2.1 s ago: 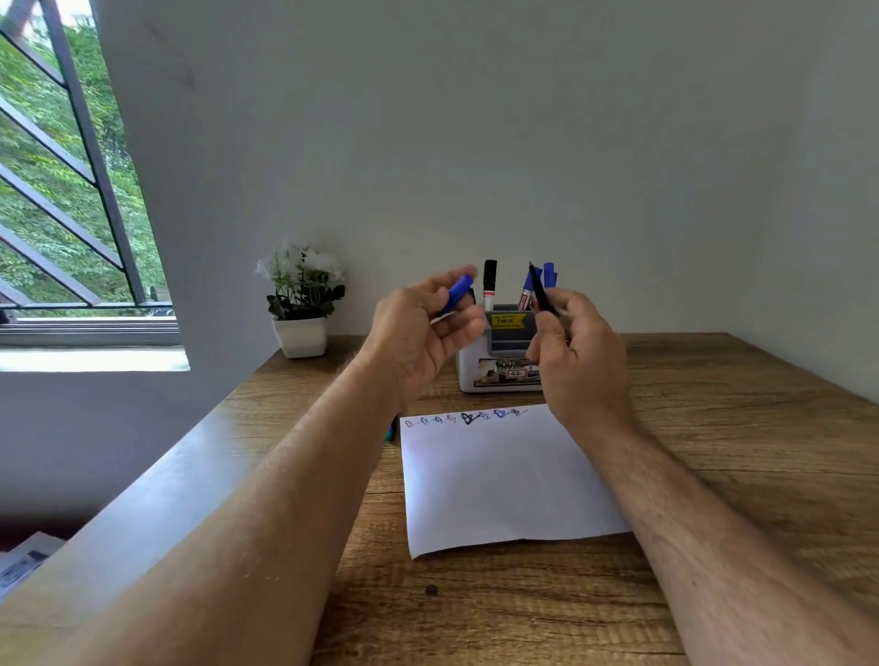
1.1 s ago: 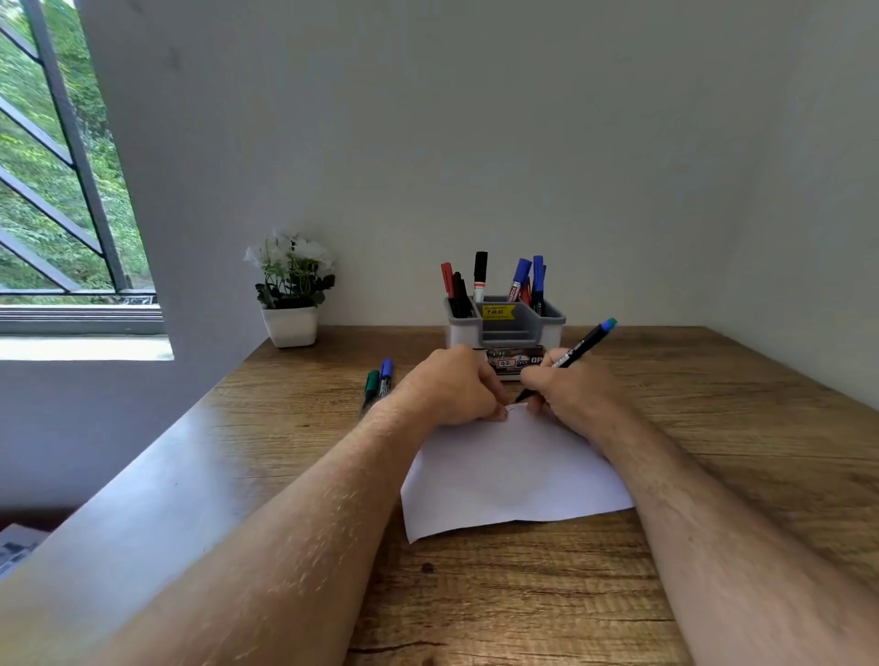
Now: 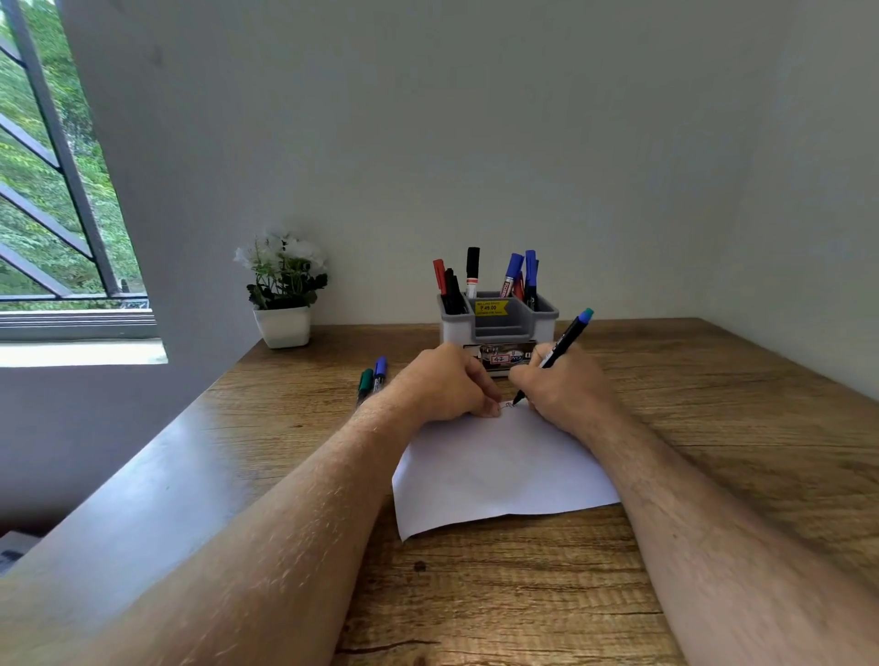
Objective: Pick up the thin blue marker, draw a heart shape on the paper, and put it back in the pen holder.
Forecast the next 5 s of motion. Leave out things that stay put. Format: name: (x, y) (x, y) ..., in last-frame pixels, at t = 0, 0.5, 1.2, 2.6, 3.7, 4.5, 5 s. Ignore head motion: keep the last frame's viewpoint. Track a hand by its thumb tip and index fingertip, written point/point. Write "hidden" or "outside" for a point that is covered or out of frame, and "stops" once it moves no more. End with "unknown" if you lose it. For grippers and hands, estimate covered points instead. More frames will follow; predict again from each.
black marker with blue cap: (554, 356) (558, 355) (551, 337) (492, 327) (525, 245) (528, 289) (528, 289)
left hand: (498, 407)/(501, 397) (497, 396)/(495, 394) (432, 328)/(442, 301) (437, 294)/(428, 305) (522, 224)/(501, 180) (495, 277)/(488, 267) (390, 366)/(373, 354)
right hand: (511, 373)/(525, 386) (518, 367)/(535, 382) (532, 325)/(509, 326) (500, 334)/(504, 319) (537, 335)/(535, 357) (527, 339)/(527, 355) (519, 343)/(520, 365)

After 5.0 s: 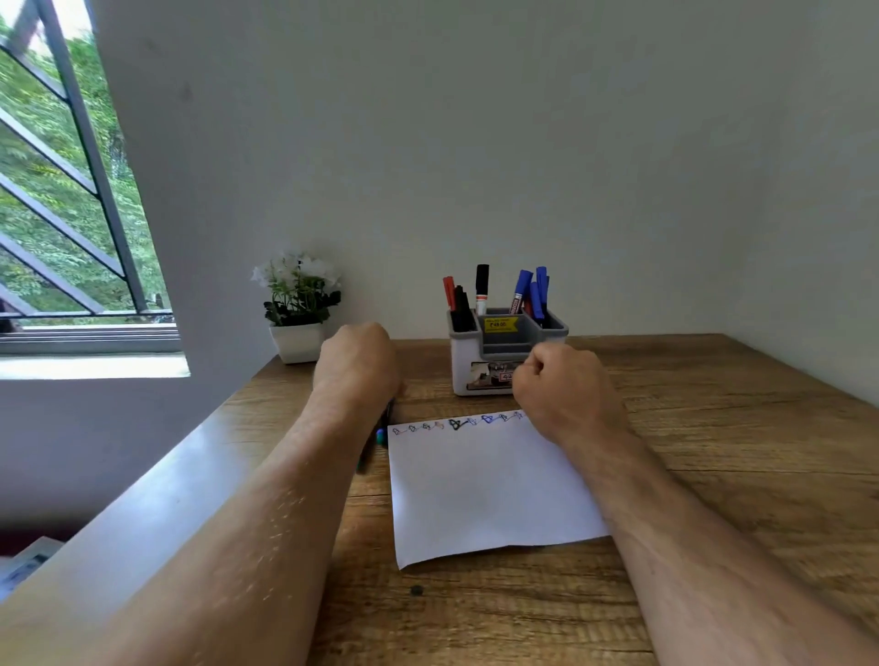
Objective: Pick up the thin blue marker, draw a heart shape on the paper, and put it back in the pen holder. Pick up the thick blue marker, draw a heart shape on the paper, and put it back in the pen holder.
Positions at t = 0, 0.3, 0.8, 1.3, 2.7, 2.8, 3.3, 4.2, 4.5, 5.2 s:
black marker with blue cap and teal end: (385, 419) (393, 394) (406, 357) (452, 319) (499, 338) (499, 338) (531, 302) (591, 349) (581, 375) (578, 371)
left hand: (398, 383)/(382, 371) (401, 393)/(384, 374) (394, 364)/(387, 364) (457, 319)/(455, 311) (467, 307)/(476, 298) (464, 304)/(473, 298) (441, 298)/(452, 276) (518, 409)/(500, 399) (515, 428)/(512, 412) (514, 429)/(516, 415)
right hand: (527, 362)/(527, 384) (524, 360)/(523, 380) (520, 358)/(518, 375) (481, 341)/(483, 357) (489, 327)/(485, 346) (487, 328)/(489, 354) (535, 310)/(521, 339) (556, 325)/(536, 363) (538, 382)/(534, 388) (528, 390)/(541, 402)

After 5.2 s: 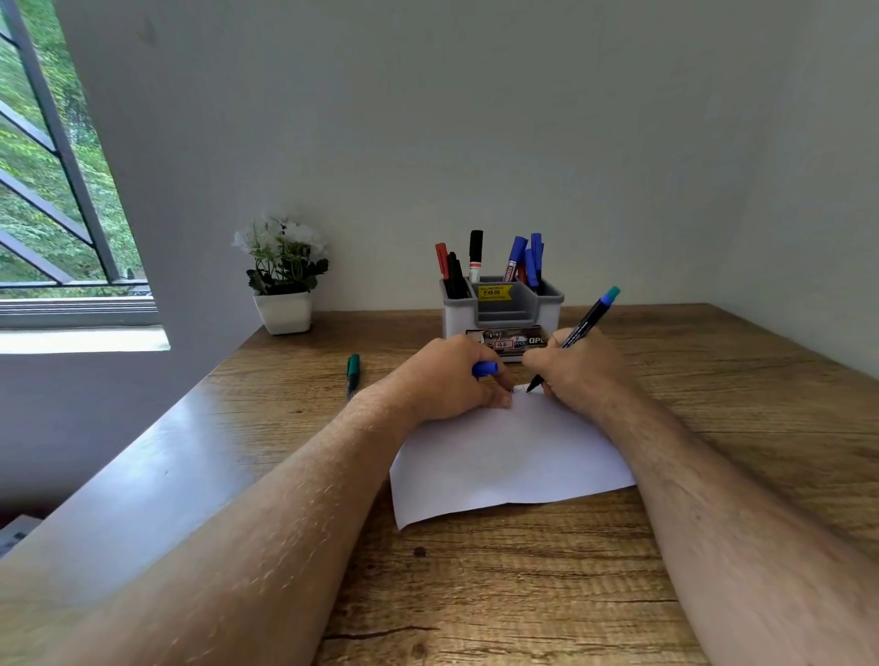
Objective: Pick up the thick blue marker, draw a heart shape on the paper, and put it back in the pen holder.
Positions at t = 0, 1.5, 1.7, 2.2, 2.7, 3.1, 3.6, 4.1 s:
black marker with blue cap and teal end: (574, 338) (595, 318) (596, 316) (576, 317) (524, 313) (485, 305) (487, 318) (488, 322)
left hand: (510, 396)/(511, 382) (487, 346)/(505, 342) (485, 332)/(503, 331) (486, 319)/(510, 319) (459, 301)/(474, 303) (420, 287)/(420, 287) (440, 298)/(436, 301) (445, 303)/(441, 300)
right hand: (523, 357)/(537, 368) (531, 319)/(541, 327) (530, 311)/(544, 317) (512, 321)/(518, 317) (542, 306)/(514, 303) (511, 322)/(506, 306) (504, 322)/(494, 317) (505, 318)/(497, 334)

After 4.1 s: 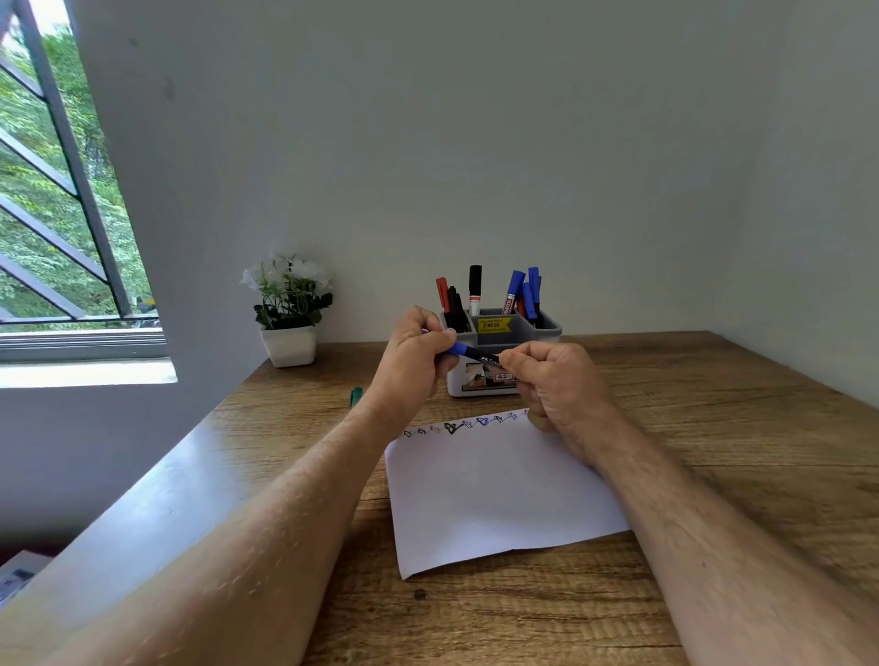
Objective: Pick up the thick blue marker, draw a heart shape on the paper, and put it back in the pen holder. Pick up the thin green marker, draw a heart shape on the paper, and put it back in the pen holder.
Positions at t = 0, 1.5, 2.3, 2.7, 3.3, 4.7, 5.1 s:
black marker with blue cap and teal end: (486, 357) (466, 315) (457, 312) stops
thin green marker: (356, 398) (356, 398) (356, 398) (404, 378) (475, 348) (518, 327) (574, 314)
left hand: (445, 338)/(441, 336) (456, 289)/(438, 263) (388, 391)/(359, 372) (369, 389)/(358, 376) (462, 314)/(464, 266) (451, 296)/(451, 287) (472, 342)/(495, 350)
right hand: (503, 353)/(496, 368) (475, 351)/(484, 350) (481, 358)/(493, 381) (477, 360)/(493, 388) (500, 325)/(482, 367) (523, 332)/(511, 334) (568, 330)/(560, 323)

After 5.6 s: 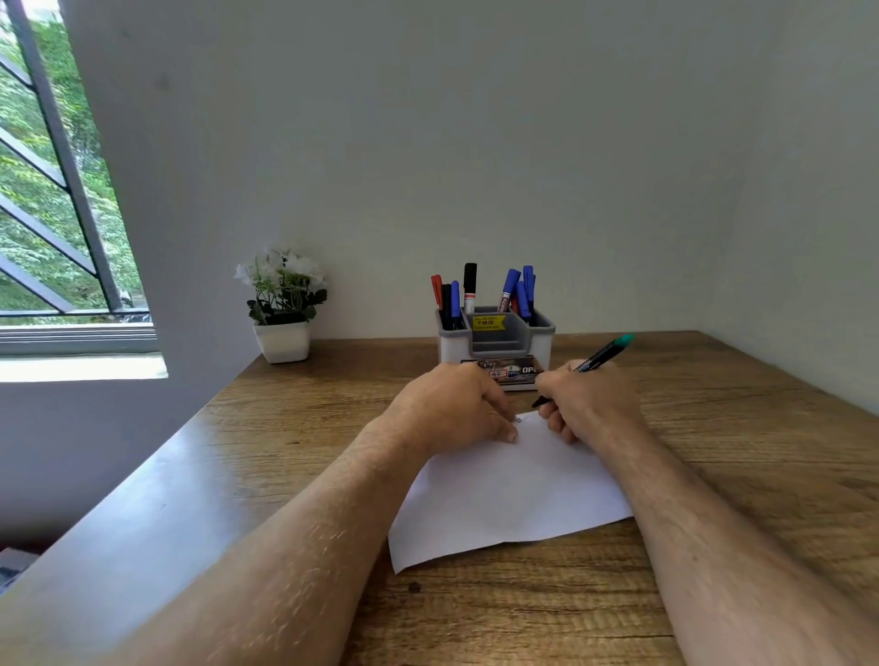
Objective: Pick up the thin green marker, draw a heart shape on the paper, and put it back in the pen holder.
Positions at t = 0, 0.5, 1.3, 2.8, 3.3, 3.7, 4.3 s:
thin green marker: (584, 368) (579, 369) (578, 368) (501, 333) (492, 337) (482, 285) (528, 298)
left hand: (518, 430)/(516, 414) (518, 431)/(516, 414) (518, 428)/(516, 414) (456, 316)/(445, 314) (455, 322)/(438, 311) (477, 266)/(447, 232) (535, 304)/(530, 262)
right hand: (540, 377)/(543, 387) (533, 382)/(545, 389) (537, 384)/(550, 388) (525, 333)/(508, 324) (508, 333)/(505, 336) (596, 308)/(578, 337) (598, 303)/(579, 332)

